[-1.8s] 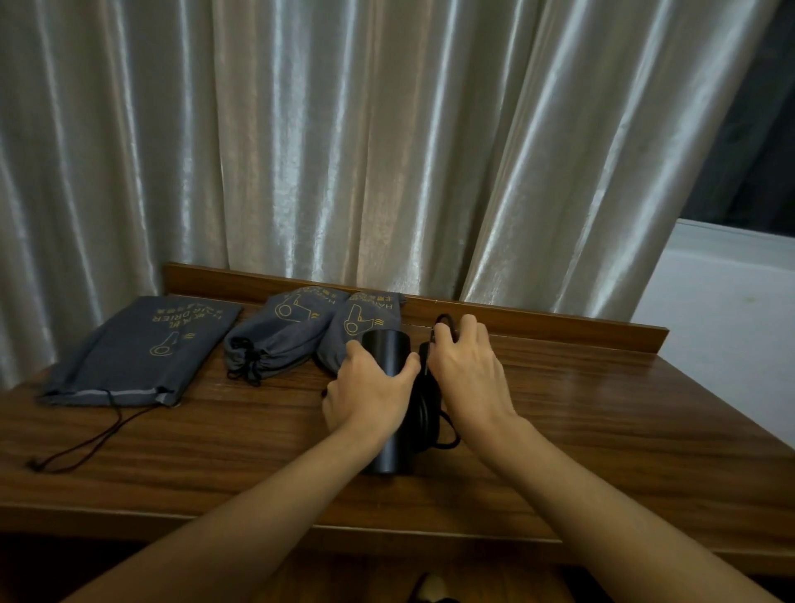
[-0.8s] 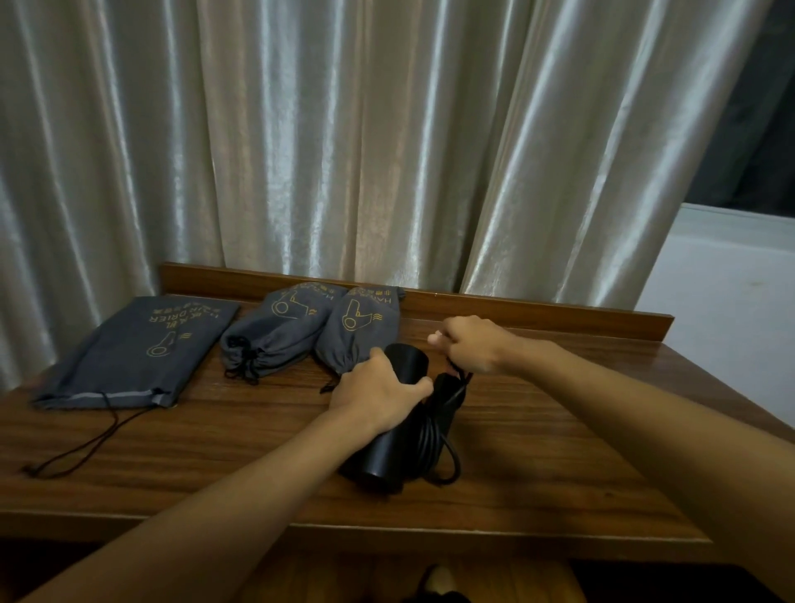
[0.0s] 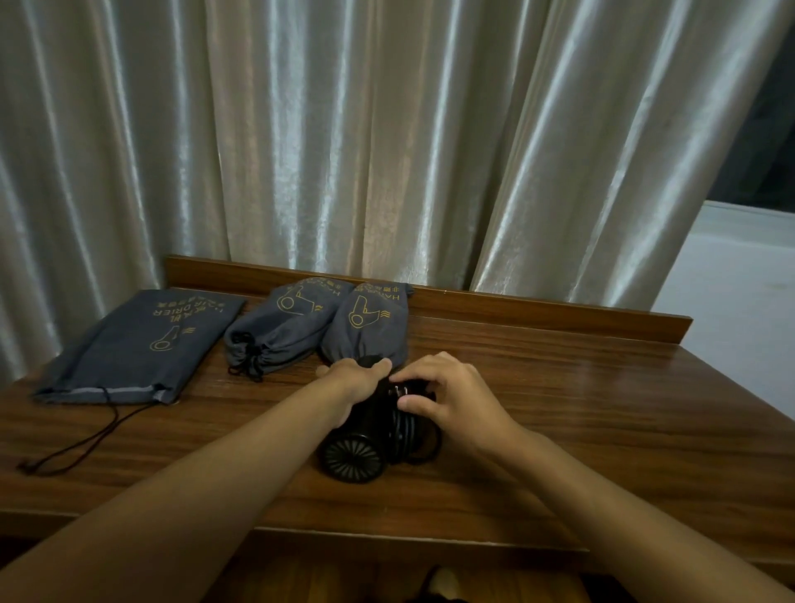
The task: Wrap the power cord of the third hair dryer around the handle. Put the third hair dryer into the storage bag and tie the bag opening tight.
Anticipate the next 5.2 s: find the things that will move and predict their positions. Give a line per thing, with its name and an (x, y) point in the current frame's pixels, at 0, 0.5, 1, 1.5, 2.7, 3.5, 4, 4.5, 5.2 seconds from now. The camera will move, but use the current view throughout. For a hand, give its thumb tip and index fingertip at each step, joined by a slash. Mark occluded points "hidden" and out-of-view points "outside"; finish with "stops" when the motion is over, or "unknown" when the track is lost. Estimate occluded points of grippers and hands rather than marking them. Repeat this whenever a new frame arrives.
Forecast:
black hair dryer with cord: (373, 423) (398, 411) (435, 415) (449, 409) (449, 409) (449, 409) (449, 409) (446, 410) (335, 427)
grey drawstring storage bag: (147, 346) (147, 346) (147, 346) (147, 346) (113, 355) (114, 357) (145, 354) (156, 358) (147, 361)
left hand: (388, 356)/(345, 365) (364, 382)/(347, 392) (417, 409)/(390, 407) (198, 380)/(203, 382) (97, 395)/(87, 398) (84, 315)/(75, 323) (100, 361)/(118, 319) (190, 391)/(197, 347) (169, 390)/(186, 338)
right hand: (397, 397)/(389, 372) (439, 336)/(418, 340) (427, 332)/(418, 332) (247, 381)/(251, 378) (135, 407)/(123, 402) (127, 372)/(133, 356) (181, 370)/(177, 351) (432, 424)/(450, 358) (335, 471)/(344, 352)

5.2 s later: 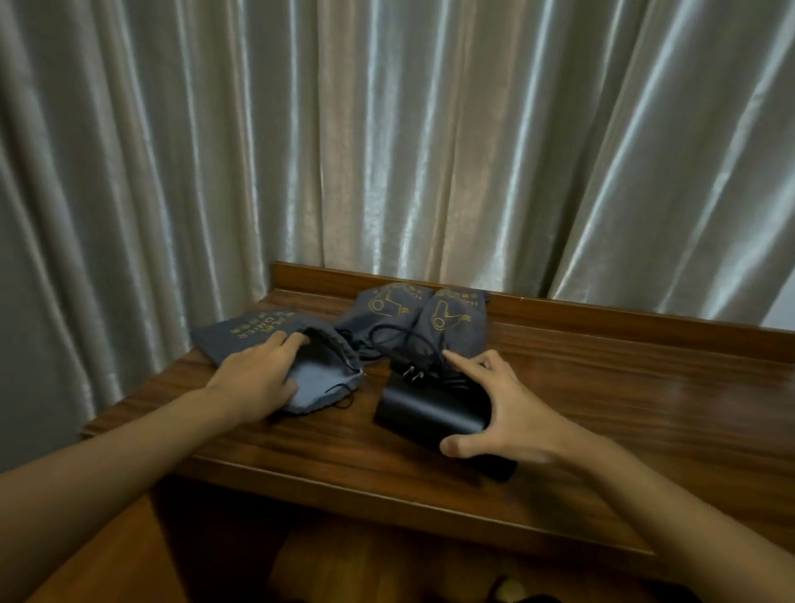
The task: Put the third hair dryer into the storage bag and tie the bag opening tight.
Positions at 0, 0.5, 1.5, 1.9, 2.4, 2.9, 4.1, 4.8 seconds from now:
black hair dryer with cord: (437, 413) (333, 414) (303, 377) (312, 391) (286, 376) (268, 369) hidden hidden
grey drawstring storage bag: (276, 348) (252, 343) (209, 349) (208, 356) (240, 330) (221, 331) (430, 260) (567, 280)
left hand: (295, 373)/(306, 331) (266, 376)/(292, 322) (274, 372)/(283, 368) (275, 385)/(262, 371) (224, 343)/(233, 341) (196, 330)/(209, 340) (358, 124)/(349, 156) (502, 223)/(521, 226)
right hand: (444, 448)/(442, 348) (332, 437)/(340, 352) (268, 396)/(314, 339) (319, 332)/(303, 346) (337, 306)/(312, 311) (280, 385)/(301, 322) (513, 138)/(483, 124) (661, 216)/(627, 207)

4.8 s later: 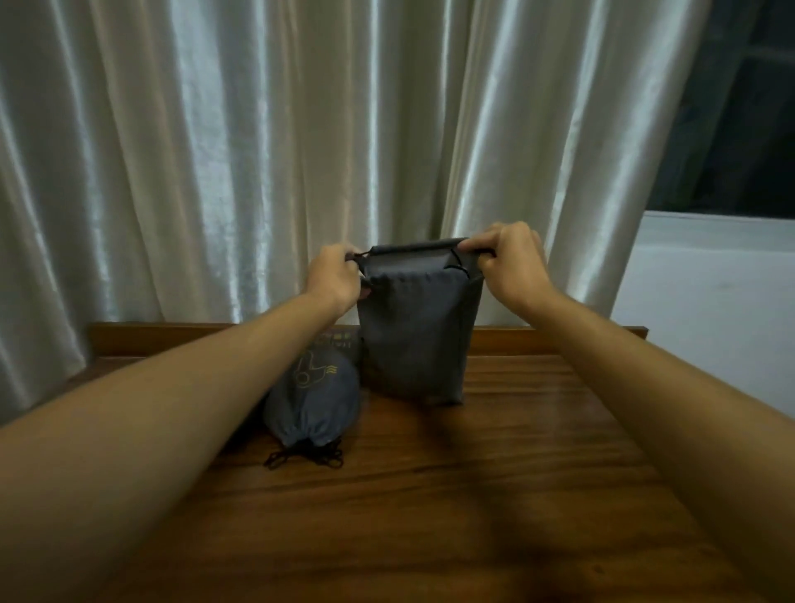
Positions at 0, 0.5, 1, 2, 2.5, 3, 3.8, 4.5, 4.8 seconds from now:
grey drawstring storage bag: (417, 326) (422, 408) (420, 479) (439, 465) (439, 475) (439, 480) (437, 472) stops
left hand: (345, 266)/(365, 268) (351, 389)/(367, 395) (359, 541)/(376, 519) (223, 528)/(210, 569) (229, 508)/(238, 539) (421, 538)/(406, 536) (401, 543)/(408, 585) (382, 530)/(397, 570) (389, 540)/(402, 578)
right hand: (497, 251)/(466, 242) (492, 376)/(468, 347) (490, 522)/(469, 489) (417, 538)/(417, 504) (482, 563)/(481, 558) (463, 571)/(452, 553) (435, 519)/(430, 511) (399, 533)/(388, 538) (390, 536)/(386, 529)

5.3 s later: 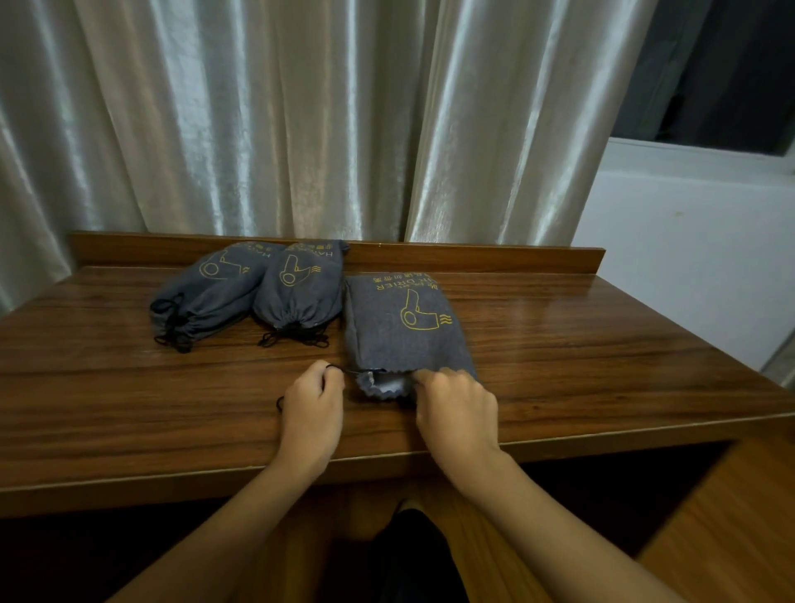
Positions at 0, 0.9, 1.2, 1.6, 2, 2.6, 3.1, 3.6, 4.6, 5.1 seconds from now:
grey drawstring storage bag: (406, 331) (403, 331) (400, 329) (401, 330) (398, 320) (387, 315) (387, 315) (399, 334) stops
left hand: (330, 369)/(338, 393) (349, 375)/(351, 402) (352, 378)/(353, 404) (356, 379)/(361, 404) (349, 358)/(356, 381) (317, 328)/(332, 338) (307, 362)/(316, 364) (365, 397)/(343, 408) (313, 397)/(301, 428) (377, 364)/(368, 387)
right hand: (421, 382)/(412, 377) (419, 371)/(414, 382) (414, 383)/(429, 338) (412, 367)/(410, 380) (441, 317)/(447, 334) (432, 298)/(428, 312) (367, 321)/(363, 309) (374, 361)/(371, 367) (342, 393)/(345, 396) (363, 379)/(353, 387)

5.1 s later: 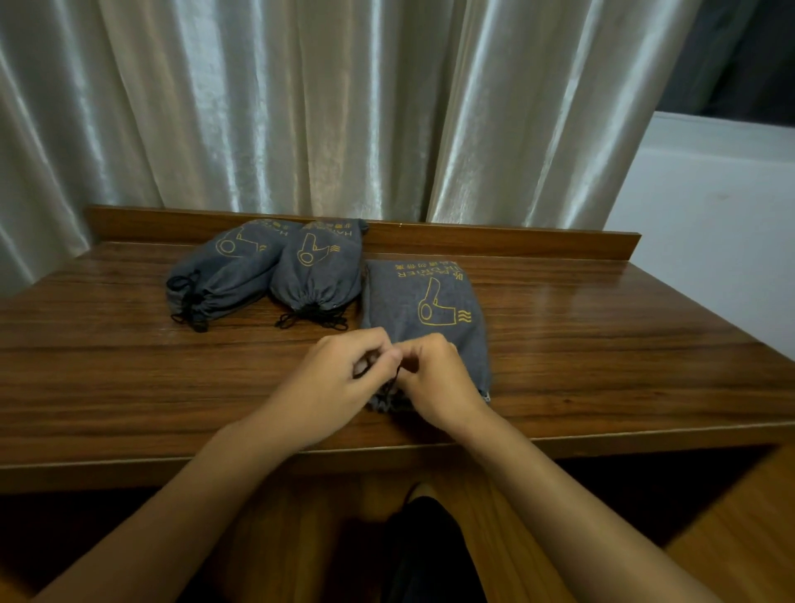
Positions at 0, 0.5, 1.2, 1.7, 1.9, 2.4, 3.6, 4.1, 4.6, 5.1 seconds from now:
left hand: (402, 351)/(392, 375) (389, 325)/(394, 332) (392, 359)/(395, 358) (412, 382)/(410, 381) (416, 396)/(412, 389) (402, 393)/(397, 369) (379, 339)/(376, 347) (360, 394)/(339, 406) (373, 369)/(358, 392) (366, 381)/(361, 394)
right hand: (384, 366)/(374, 373) (398, 366)/(389, 377) (412, 356)/(407, 364) (411, 355)/(405, 362) (410, 355)/(404, 360) (407, 353)/(402, 361) (439, 342)/(435, 345) (476, 403)/(427, 385) (463, 425)/(408, 401) (435, 418)/(450, 425)

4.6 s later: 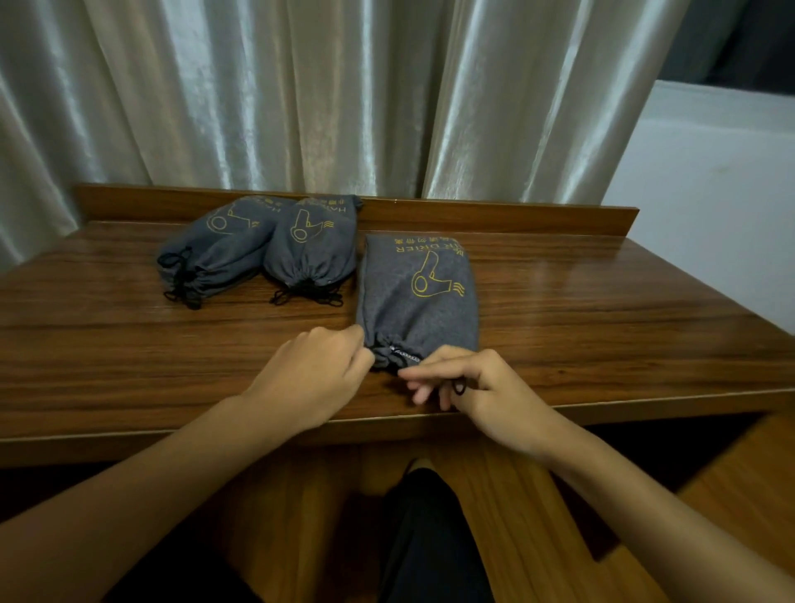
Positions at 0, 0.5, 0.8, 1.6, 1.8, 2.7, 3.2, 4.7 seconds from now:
grey drawstring storage bag: (417, 301) (419, 302) (418, 285) (417, 301) stops
left hand: (368, 340)/(353, 363) (361, 352)/(356, 366) (388, 306)/(397, 307) (399, 339)/(389, 334) (395, 340)/(396, 334) (400, 348)/(400, 341) (401, 348)/(403, 339) (392, 347)/(397, 348)
right hand: (458, 394)/(403, 372) (430, 388)/(445, 394) (417, 318)/(413, 320) (405, 342)/(410, 341) (410, 347)/(407, 339) (403, 341)/(396, 339) (407, 346)/(405, 340) (405, 353)/(404, 347)

